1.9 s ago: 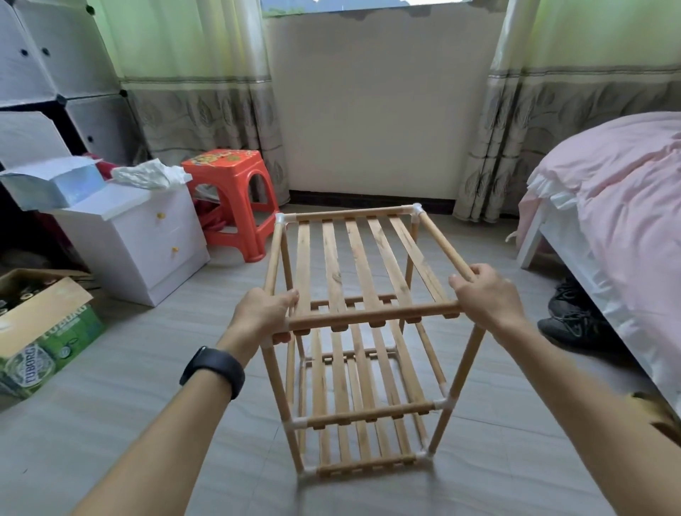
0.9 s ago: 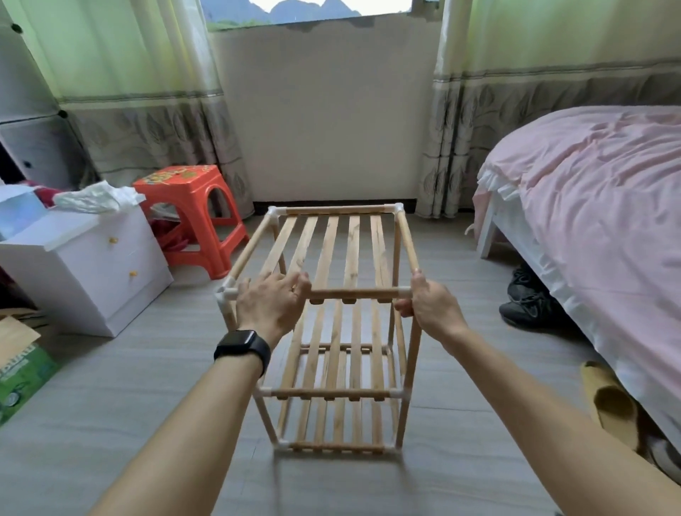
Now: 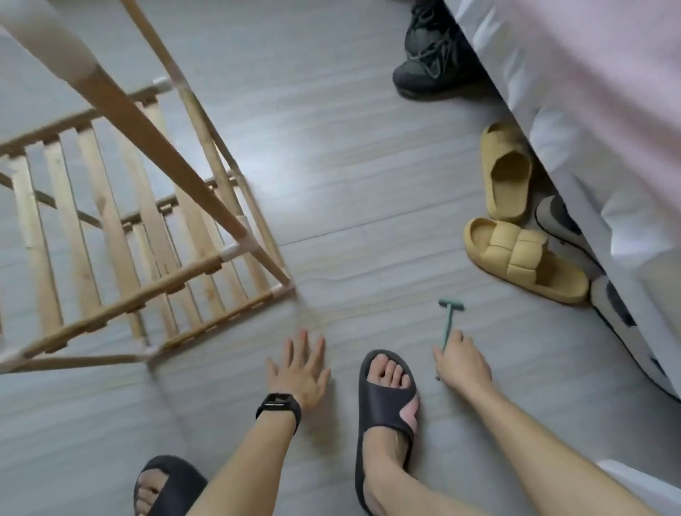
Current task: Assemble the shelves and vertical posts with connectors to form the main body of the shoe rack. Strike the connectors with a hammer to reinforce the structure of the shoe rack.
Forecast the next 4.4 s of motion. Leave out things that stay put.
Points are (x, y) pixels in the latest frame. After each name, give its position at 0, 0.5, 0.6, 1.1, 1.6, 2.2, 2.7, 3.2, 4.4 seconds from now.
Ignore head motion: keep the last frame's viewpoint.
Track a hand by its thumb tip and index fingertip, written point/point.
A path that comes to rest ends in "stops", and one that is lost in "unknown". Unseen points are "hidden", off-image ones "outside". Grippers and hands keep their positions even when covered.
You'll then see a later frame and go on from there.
wooden three-tier shoe rack: (144, 229) (144, 229) (144, 229) (144, 229) (120, 182) (119, 179) (119, 180) (76, 202) (69, 200)
small green hammer: (448, 328) (379, 231) (342, 171) hidden hidden hidden hidden hidden hidden
left hand: (326, 365)/(320, 335) (287, 321)/(280, 299) (251, 314)/(247, 283) unknown
right hand: (437, 347)/(456, 341) (403, 265)/(398, 264) (388, 225)/(376, 224) unknown

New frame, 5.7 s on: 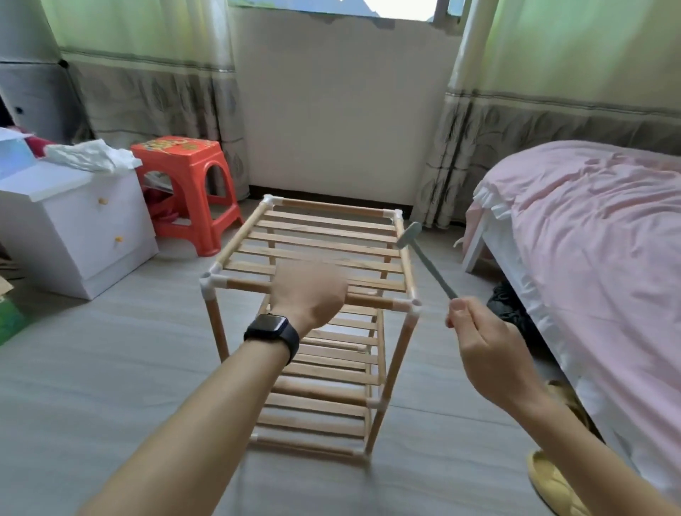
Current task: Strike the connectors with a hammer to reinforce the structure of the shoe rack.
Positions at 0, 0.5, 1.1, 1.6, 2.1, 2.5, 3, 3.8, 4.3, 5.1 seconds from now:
wooden three-tier shoe rack: (317, 325) (318, 327) (317, 325) (314, 326) (314, 327) (312, 329) (311, 327) (319, 326) (307, 319) (300, 327)
small green hammer: (430, 267) (418, 329) (502, 240) (430, 321) (405, 315) (432, 268) (411, 308) (377, 244) (362, 242) (417, 314)
left hand: (338, 278)/(332, 261) (338, 276)/(333, 260) (337, 274)/(332, 259) (331, 275)/(334, 262) (354, 283)/(353, 267) (350, 282)/(353, 265) (348, 282)/(352, 265) (245, 265)/(259, 236) (333, 273)/(318, 297) (373, 277)/(372, 262)
right hand: (455, 301)/(449, 332) (452, 346)/(467, 381) (485, 306)/(485, 337) (448, 352)/(468, 395) (443, 340)/(437, 362) (473, 300)/(463, 321) (437, 335)/(444, 357) (398, 269)/(393, 294) (382, 266)/(363, 289) (446, 339)/(443, 372)

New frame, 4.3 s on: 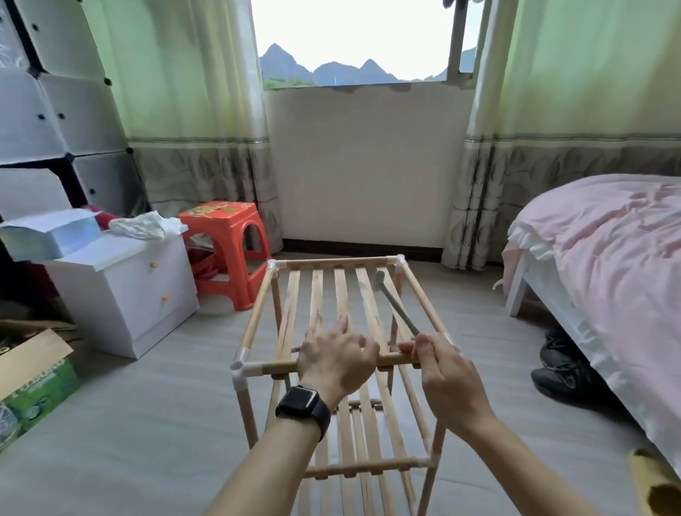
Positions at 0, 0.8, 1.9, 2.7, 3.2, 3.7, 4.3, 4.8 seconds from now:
wooden three-tier shoe rack: (346, 388) (338, 396) (339, 395) (339, 396) (339, 396) (336, 398) (327, 408) (336, 404)
small green hammer: (398, 305) (465, 386) (472, 345) (468, 355) (552, 305) (482, 394) (383, 298) (383, 298)
left hand: (369, 337)/(355, 362) (412, 340)/(410, 322) (402, 340)/(399, 329) (401, 342)/(399, 329) (402, 342)/(400, 328) (400, 346)/(401, 335) (293, 349)/(296, 324) (396, 389)/(365, 338)
right hand: (421, 331)/(403, 354) (503, 416)/(504, 458) (494, 387)/(503, 420) (502, 362)/(497, 390) (560, 357)/(547, 404) (501, 416)/(513, 446) (396, 322)/(401, 353) (399, 318)/(400, 344)

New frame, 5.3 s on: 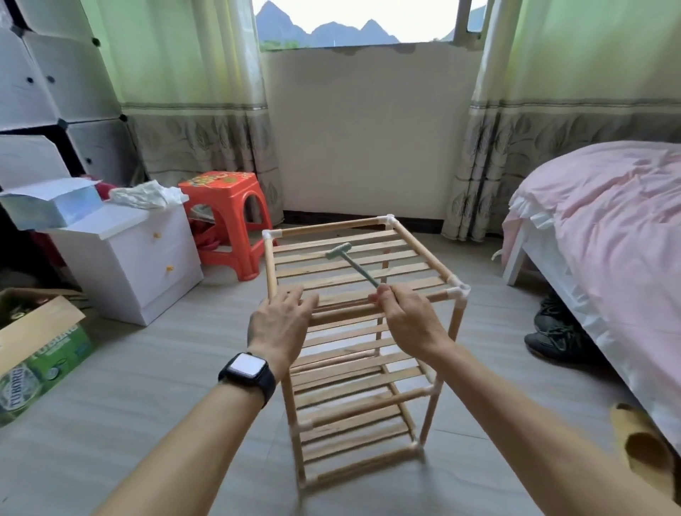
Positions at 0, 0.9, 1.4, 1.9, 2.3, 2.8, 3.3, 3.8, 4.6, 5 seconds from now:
wooden three-tier shoe rack: (356, 346) (352, 340) (340, 336) (340, 338) (339, 338) (338, 338) (335, 338) (342, 345) stops
small green hammer: (359, 268) (486, 307) (458, 317) (450, 313) (450, 316) (484, 263) (488, 297) (440, 330) (488, 240) (443, 317)
left hand: (294, 312)/(317, 289) (392, 286)/(381, 288) (392, 289)/(378, 271) (390, 290)/(376, 274) (390, 290)/(376, 273) (388, 291)/(375, 275) (377, 293)/(377, 276) (386, 305)/(379, 284) (384, 308)/(378, 292) (380, 308)/(378, 294)
right hand: (381, 284)/(371, 303) (513, 340)/(505, 364) (486, 343)/(494, 376) (481, 332)/(492, 366) (478, 335)/(493, 358) (482, 314)/(489, 337) (496, 336)/(497, 371) (472, 357)/(472, 389) (515, 291)/(509, 324) (467, 334)/(476, 362)

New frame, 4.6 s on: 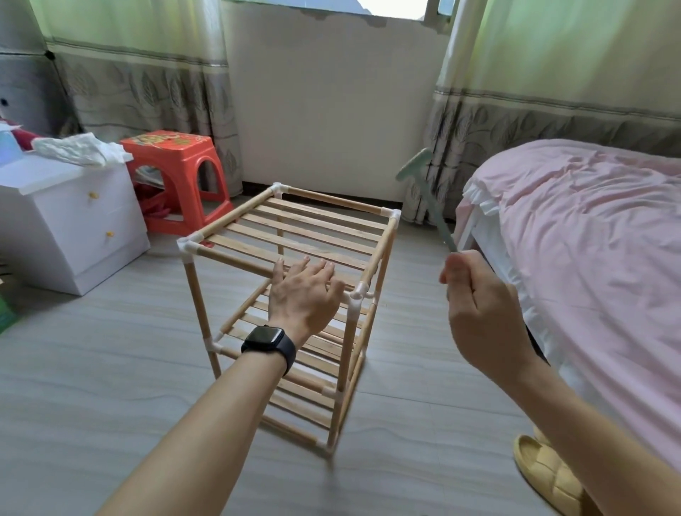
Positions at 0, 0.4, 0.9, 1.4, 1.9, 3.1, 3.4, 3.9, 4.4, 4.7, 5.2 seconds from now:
wooden three-tier shoe rack: (293, 314) (292, 312) (293, 314) (306, 324) (302, 327) (296, 329) (304, 320) (319, 328) (289, 335) (288, 342) (285, 346)
small green hammer: (433, 207) (389, 282) (417, 256) (442, 232) (436, 247) (276, 245) (309, 209) (447, 213) (436, 340) (424, 361) (422, 356)
left hand: (336, 275)/(333, 261) (333, 275)/(332, 263) (320, 274)/(330, 272) (351, 288)/(338, 267) (346, 288)/(337, 269) (292, 369)/(280, 357) (284, 341)/(275, 334) (353, 301)/(349, 300) (383, 370)/(361, 366) (381, 388)/(355, 389) (373, 366)/(359, 380)
right hand: (453, 256)/(445, 286) (409, 297)/(416, 323) (425, 288)/(426, 322) (470, 248)/(464, 282) (460, 258)/(451, 293) (295, 274)/(294, 295) (314, 242)/(309, 267) (442, 242)/(424, 260) (422, 357)/(420, 371) (412, 380)/(408, 394) (427, 378)/(422, 405)

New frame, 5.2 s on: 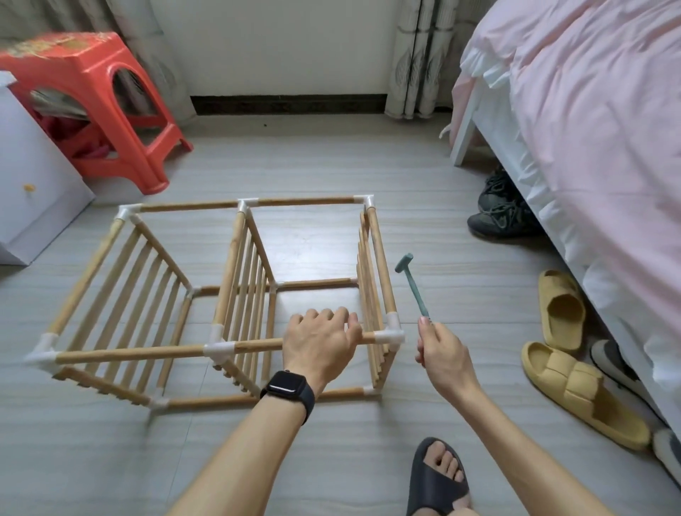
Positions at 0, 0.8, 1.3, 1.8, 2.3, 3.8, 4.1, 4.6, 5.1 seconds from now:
wooden three-tier shoe rack: (236, 303) (230, 305) (227, 308) (227, 308) (230, 309) (236, 302) (238, 303) (244, 322) (249, 307)
small green hammer: (415, 288) (426, 341) (434, 313) (416, 335) (450, 351) (427, 294) (441, 277) (422, 270) (418, 247)
left hand: (353, 311)/(339, 327) (368, 370)/(366, 328) (369, 367)/(367, 325) (368, 372)/(368, 326) (342, 362)/(364, 325) (355, 353)/(350, 300) (357, 347)/(354, 307) (354, 267)/(347, 262) (370, 244)/(359, 212)
right hand: (423, 315)/(419, 347) (457, 378)/(463, 412) (470, 360)/(464, 388) (451, 367)/(455, 386) (477, 392)/(484, 430) (451, 343)/(446, 361) (453, 313)/(454, 353) (436, 295)/(438, 331) (436, 269)/(441, 297)

